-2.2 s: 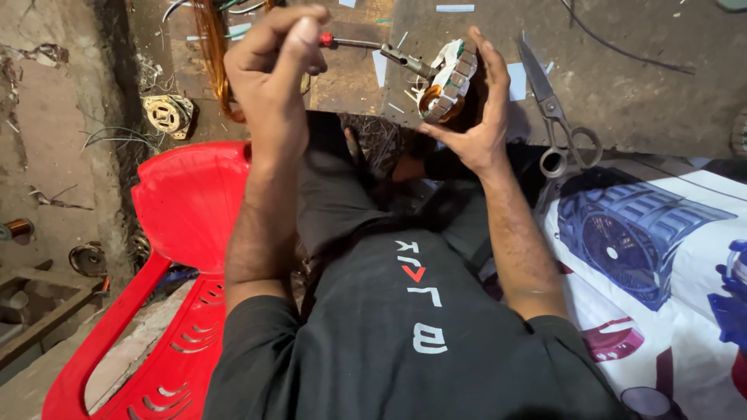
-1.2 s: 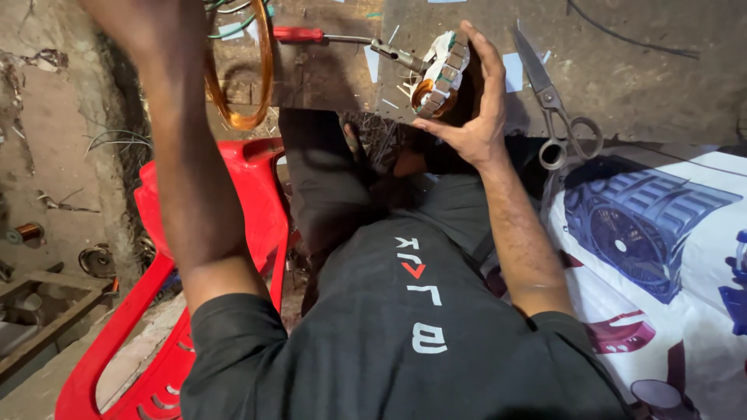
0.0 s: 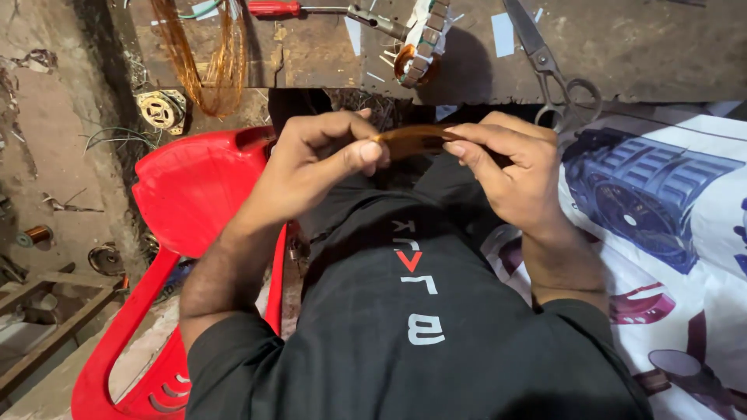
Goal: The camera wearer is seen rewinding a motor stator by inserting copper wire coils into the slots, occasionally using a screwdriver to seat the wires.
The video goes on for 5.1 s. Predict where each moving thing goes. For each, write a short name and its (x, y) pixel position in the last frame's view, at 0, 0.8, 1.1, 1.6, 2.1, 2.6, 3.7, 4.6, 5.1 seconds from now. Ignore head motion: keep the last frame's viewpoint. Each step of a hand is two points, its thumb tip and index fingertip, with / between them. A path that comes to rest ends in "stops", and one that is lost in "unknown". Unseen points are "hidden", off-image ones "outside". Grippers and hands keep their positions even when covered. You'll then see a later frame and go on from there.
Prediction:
motor stator with white slot insulation: (421, 42) (421, 42) (421, 42) (421, 42) (421, 42) (421, 42) (424, 57) hidden hidden
copper wire coil: (414, 140) (473, 163) (473, 146) (487, 105) (526, 40) (488, 51) (476, 46) (495, 71) (497, 74)
left hand: (373, 152)/(375, 160) (327, 110)/(336, 124) (324, 107)/(334, 124) (342, 63)/(347, 93) (390, 8)/(398, 33) (396, 8)/(407, 25) (403, 34)/(401, 35) unknown
right hand: (454, 144)/(452, 131) (624, 234)/(617, 223) (629, 190)/(608, 176) (663, 111)/(627, 133) (688, 55)/(679, 41) (445, 71)/(463, 48) (458, 60)/(462, 44) (468, 40)/(464, 32) (467, 41)/(462, 29)

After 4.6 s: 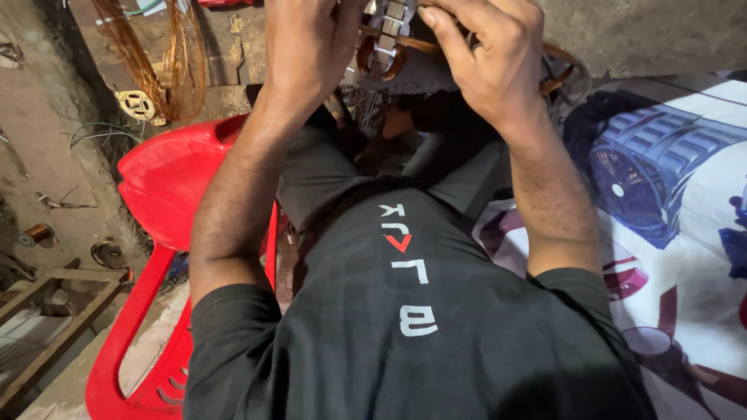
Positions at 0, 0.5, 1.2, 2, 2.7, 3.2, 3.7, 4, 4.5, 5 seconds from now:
motor stator with white slot insulation: hidden hidden (382, 40) (381, 33) (379, 25) (389, 24) (380, 20) (375, 18) stops
copper wire coil: (467, 44) (469, 47) (487, 51) (484, 59) (479, 68) (471, 69) (468, 78) (463, 74) (463, 66) (468, 60)
right hand: (435, 11)/(429, 2) (433, 12)/outside (577, 67)/(579, 55) (596, 92)/(602, 87) (577, 107)/(585, 99) (563, 116)/(572, 107) (568, 119)/(576, 110) (565, 122)/(571, 112) (560, 111)/(571, 101) (584, 111)/(590, 100)

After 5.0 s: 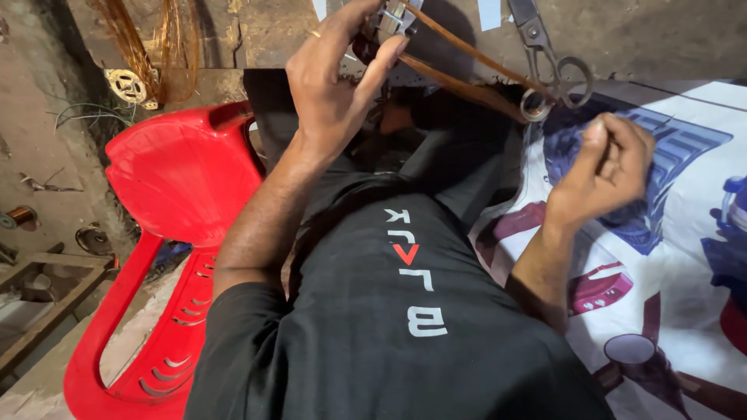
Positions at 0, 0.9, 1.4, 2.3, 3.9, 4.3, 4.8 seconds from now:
motor stator with white slot insulation: (384, 28) (393, 18) (392, 20) (399, 27) (404, 37) (403, 37) (414, 31)
copper wire coil: (479, 73) (476, 59) (483, 70) (517, 76) (494, 27) (498, 29) (476, 35)
left hand: (401, 40)/(374, 1) (373, 61)/(416, 14) (383, 51)/(429, 3) (387, 58)/(430, 10) outside outside/(320, 3) (414, 51)/(410, 39)
right hand: (586, 126)/(593, 117) (496, 70)/(479, 39) (518, 84)/(506, 52) (547, 80)/(542, 52) (419, 63)/(430, 58) (413, 67)/(422, 61) (415, 61)/(425, 59)

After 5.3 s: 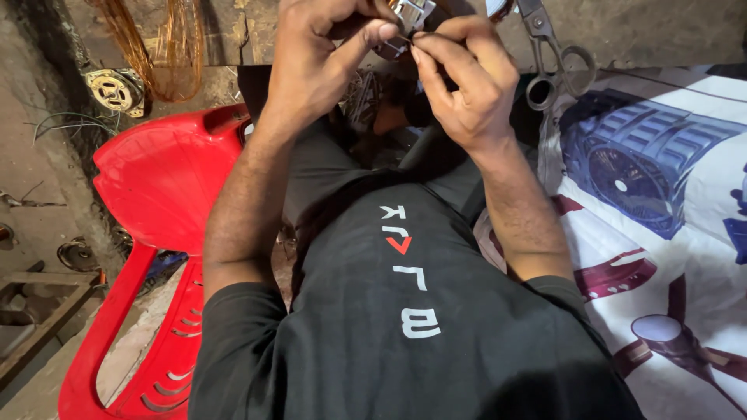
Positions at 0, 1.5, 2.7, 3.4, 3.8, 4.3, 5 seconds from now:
copper wire coil: (467, 12) (448, 18) (452, 14) (439, 11) (434, 10) (449, 7) (453, 32)
left hand: (392, 25)/(384, 23) outside/(349, 1) (387, 10)/(382, 11) outside outside/(341, 4) outside/(380, 2) outside
right hand: (417, 49)/(421, 37) (429, 54)/(439, 26) (415, 52)/(424, 39) (417, 48)/(417, 27) (416, 51)/(415, 38) (419, 51)/(418, 31) (425, 52)/(432, 26)

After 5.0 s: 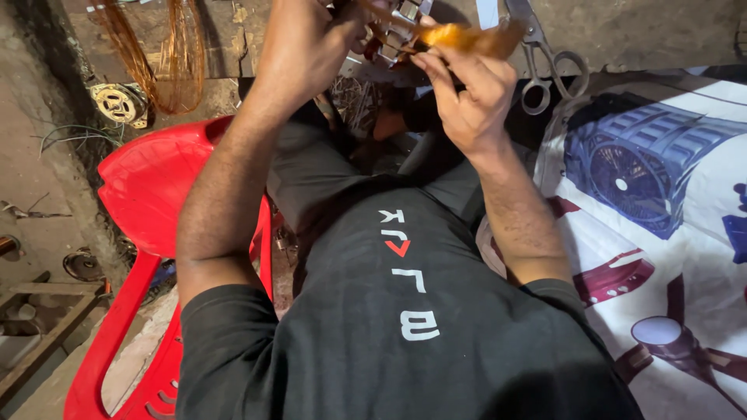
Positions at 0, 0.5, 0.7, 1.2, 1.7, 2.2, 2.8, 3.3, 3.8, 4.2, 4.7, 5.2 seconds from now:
copper wire coil: (449, 35) (446, 44) (443, 47) (488, 51) (476, 41) (421, 24) (421, 19) (422, 19) (433, 15) (429, 17) stops
left hand: (360, 4)/(373, 0) (356, 10)/outside (365, 8)/outside (373, 3)/outside outside/(365, 3) outside outside (371, 4)/outside (397, 32)/(381, 4) (412, 39)/outside (404, 32)/outside (403, 33)/outside
right hand: (422, 55)/(428, 29) (439, 78)/(449, 61) (468, 93)/(526, 44) (556, 97)/(582, 62) (486, 97)/(492, 84) (430, 21)/(428, 7) (434, 25)/(434, 8) (434, 25)/(435, 7) (449, 30)/(451, 16) (442, 33)/(444, 17) stops

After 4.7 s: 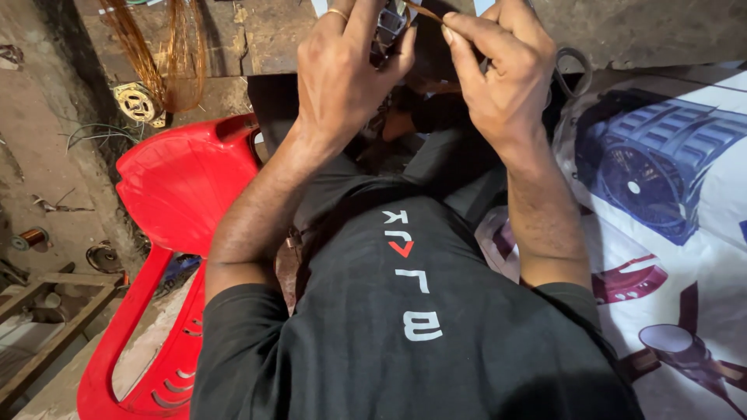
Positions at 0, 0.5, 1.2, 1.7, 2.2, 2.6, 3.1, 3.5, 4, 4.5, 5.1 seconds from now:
copper wire coil: (432, 16) (431, 18) (425, 55) (420, 59) (420, 34) (429, 40) (441, 41) (457, 44) (491, 36) (493, 21) (505, 60)
left hand: (411, 32)/outside (410, 33)/outside (378, 19)/(379, 7) (393, 27)/outside (405, 30)/outside (419, 27)/outside (411, 12)/outside (417, 9)/outside (417, 7)/outside (421, 6)/outside (422, 13)/outside
right hand: (452, 34)/(453, 20) (448, 37)/(452, 20) (436, 44)/(418, 33) (433, 38)/(421, 26) (435, 25)/(426, 12) (449, 32)/(433, 15) (460, 44)/(457, 29) (471, 68)/(477, 51) (478, 34)/(460, 13) (490, 13)/(475, 7) (576, 72)/(615, 37)

